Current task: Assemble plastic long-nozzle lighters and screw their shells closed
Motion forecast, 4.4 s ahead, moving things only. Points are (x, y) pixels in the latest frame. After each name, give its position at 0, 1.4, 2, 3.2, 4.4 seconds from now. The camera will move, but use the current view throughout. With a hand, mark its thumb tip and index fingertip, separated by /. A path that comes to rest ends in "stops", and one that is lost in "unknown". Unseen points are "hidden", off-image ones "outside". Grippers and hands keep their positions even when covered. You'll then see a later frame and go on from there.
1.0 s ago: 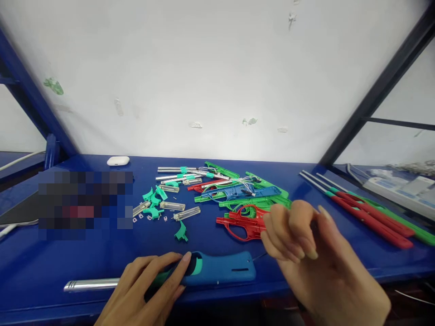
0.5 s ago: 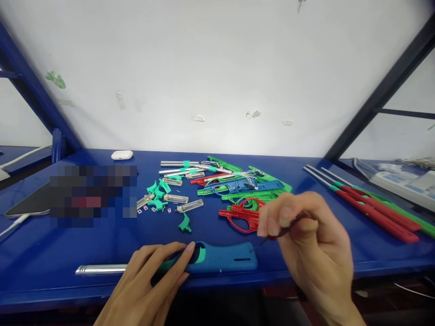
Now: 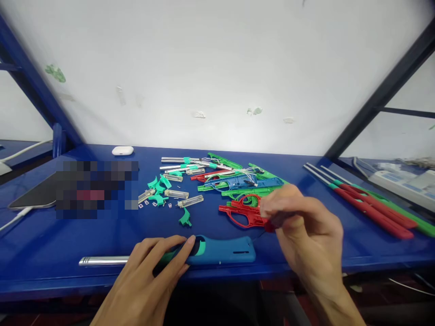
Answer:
right hand: (283, 217)/(278, 213) (267, 222)/(276, 201) (274, 214)/(287, 200) (280, 213)/(285, 193) (277, 216)/(285, 203)

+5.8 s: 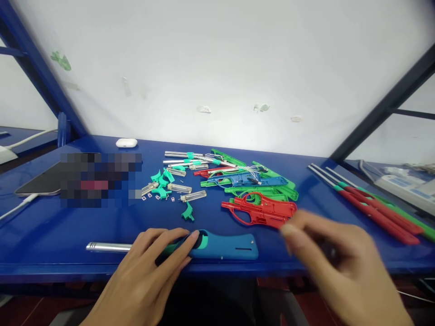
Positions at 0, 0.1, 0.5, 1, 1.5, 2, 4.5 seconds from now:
small purple-handled screwdriver: (330, 251) (285, 253) (258, 250) (266, 255) (307, 210) hidden hidden
blue lighter body shell: (215, 246) (215, 247) (213, 246) (213, 248) (214, 250) (211, 250) (198, 258)
metal nozzle tube with wires: (111, 247) (111, 248) (107, 249) (113, 248) (118, 247) (113, 248) (88, 248)
teal plastic trigger: (203, 242) (204, 241) (202, 241) (203, 242) (203, 243) (200, 244) (207, 251)
left hand: (179, 253)/(201, 235) (178, 252)/(202, 236) (175, 253)/(199, 235) (176, 256)/(197, 236) (180, 260)/(198, 237) (179, 260)/(198, 237) (152, 266)/(174, 246)
right hand: (275, 228)/(290, 250) (249, 236)/(272, 263) (255, 236)/(252, 251) (259, 237)/(254, 254) (285, 240)/(250, 248) (239, 216)/(241, 229) unknown

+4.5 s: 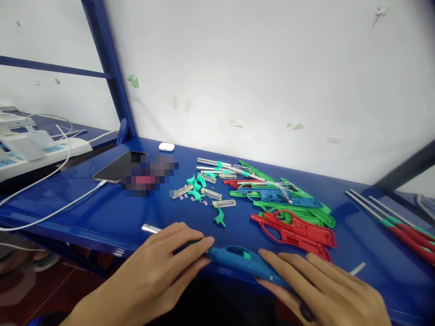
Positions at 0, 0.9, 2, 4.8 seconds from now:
small purple-handled screwdriver: hidden (297, 290) (292, 280) (388, 321)
blue lighter body shell: (238, 260) (244, 253) (240, 249) (221, 234)
blue lighter cover shell: hidden hidden (253, 244) (293, 242)
metal nozzle tube with wires: (152, 229) (162, 227) hidden hidden
teal plastic trigger: (246, 255) (239, 246) (231, 234) (202, 234)
left hand: (197, 257)/(215, 244) (217, 260)/(226, 250) (193, 237)/(202, 247) (199, 225)/(188, 230)

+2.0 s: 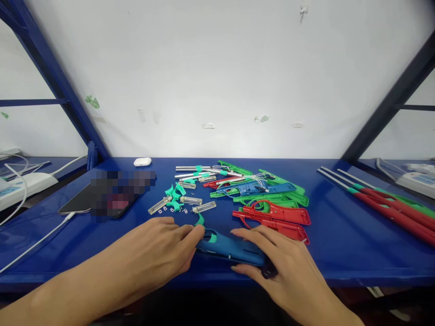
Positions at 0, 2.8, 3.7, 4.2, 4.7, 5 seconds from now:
small purple-handled screwdriver: (271, 269) (352, 284) (290, 244) (268, 285) (267, 269) (267, 264)
blue lighter body shell: (223, 251) (204, 240) (210, 250) (212, 252) (217, 251) (219, 252)
blue lighter cover shell: (228, 244) (269, 231) (257, 225) stops
metal nozzle tube with wires: hidden hidden (121, 263) (123, 256) (125, 263) (131, 260)
clear gas tank: hidden (193, 278) (217, 276) (226, 248) (227, 239) (229, 236)
teal plastic trigger: (213, 238) (184, 245) (214, 242) (212, 244) (214, 246) (213, 248)
left hand: (174, 251)/(184, 259) (177, 238)/(170, 244) (198, 238)/(206, 237) (195, 238)/(204, 242) (209, 236)/(219, 225) (212, 230)/(219, 237)
right hand: (236, 264)/(232, 232) (303, 256)/(305, 261) (212, 309)/(224, 240) (243, 258)/(224, 242) (242, 244)/(230, 235) (259, 242)/(235, 234)

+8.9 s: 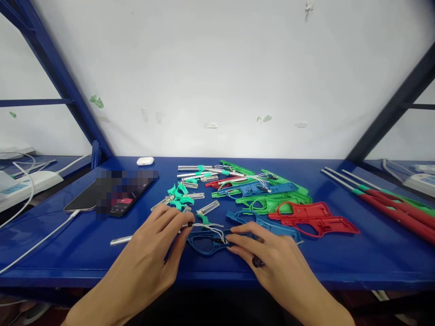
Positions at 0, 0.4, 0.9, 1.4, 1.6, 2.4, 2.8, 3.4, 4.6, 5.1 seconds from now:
small purple-handled screwdriver: (259, 261) (260, 262) (386, 269) (331, 207) (319, 193) (296, 189) (296, 190) (298, 189) hidden hidden
blue lighter body shell: (214, 242) (216, 239) (270, 236) (251, 203) (245, 194) (240, 194) (252, 190) stops
blue lighter cover shell: (265, 225) (265, 225) (267, 223) (248, 197) (244, 187) (247, 185) (253, 183) stops
metal nozzle tube with wires: (129, 239) (212, 155) hidden hidden hidden hidden hidden hidden hidden hidden
red long-nozzle lighter: (401, 218) (401, 218) (401, 218) (401, 218) (401, 218) (401, 218) (401, 218) (401, 218) (393, 210) (342, 228)
red lighter shell half: (320, 224) (320, 224) (320, 224) (326, 207) (323, 202) (301, 188) stops
red lighter shell half: (306, 210) (306, 210) (306, 210) (293, 187) (281, 178) (278, 174) stops
heap of green and blue shell halves: (262, 188) (262, 188) (262, 188) (254, 177) (247, 172) (244, 169) stops
left hand: (187, 225)/(199, 221) (219, 156)/(222, 156) (219, 212)/(233, 203) (203, 232)/(218, 215) (203, 231)/(218, 215) (198, 199)/(205, 198) (202, 184)/(203, 175) (196, 185)/(198, 175) unknown
right hand: (235, 245)/(224, 240) (235, 243)/(225, 238) (291, 247)/(274, 222) (266, 208)/(254, 191) (259, 196)/(248, 181) (248, 208)/(247, 205) (249, 205)/(248, 204) (250, 204)/(248, 203) (401, 211)/(418, 222) unknown

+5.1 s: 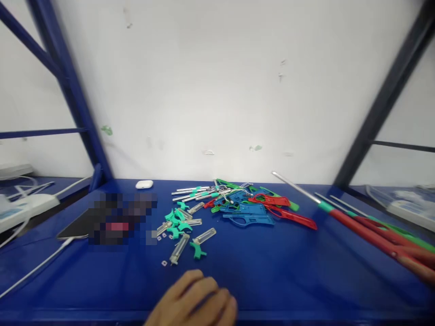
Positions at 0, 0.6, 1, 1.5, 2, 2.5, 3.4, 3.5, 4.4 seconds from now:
small purple-handled screwdriver: hidden (329, 288) (284, 271) (282, 269) (289, 246) (283, 246) (293, 251) stops
red long-nozzle lighter: (335, 256) (246, 294) (238, 283) stops

